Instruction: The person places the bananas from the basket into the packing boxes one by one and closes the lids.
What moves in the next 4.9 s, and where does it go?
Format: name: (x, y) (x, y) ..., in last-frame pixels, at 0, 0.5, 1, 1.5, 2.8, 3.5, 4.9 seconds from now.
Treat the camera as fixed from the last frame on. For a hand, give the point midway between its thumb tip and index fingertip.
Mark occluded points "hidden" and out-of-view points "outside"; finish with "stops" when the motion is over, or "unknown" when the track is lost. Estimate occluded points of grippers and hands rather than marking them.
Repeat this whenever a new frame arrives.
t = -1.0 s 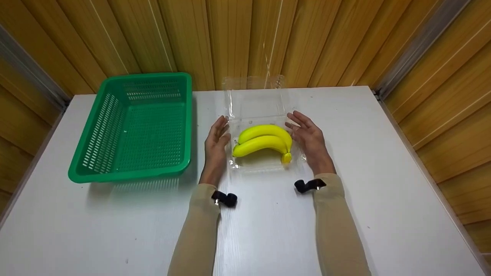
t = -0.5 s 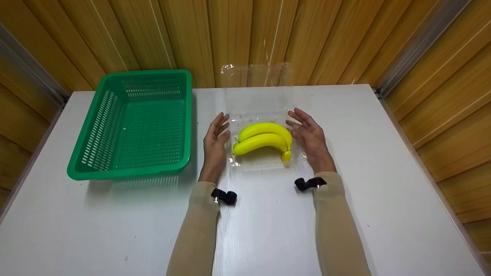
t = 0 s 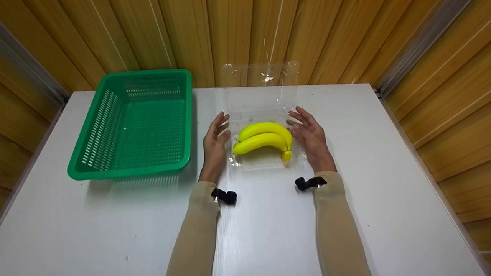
clear plastic clamshell box: (262, 129) (263, 131) (264, 135) (264, 138) (264, 140) (265, 140) (263, 131)
left hand: (229, 124) (230, 125) (231, 125) (231, 127) (230, 133) (233, 141) (232, 139)
right hand: (299, 119) (298, 120) (297, 120) (297, 119) (301, 123) (305, 135) (302, 129)

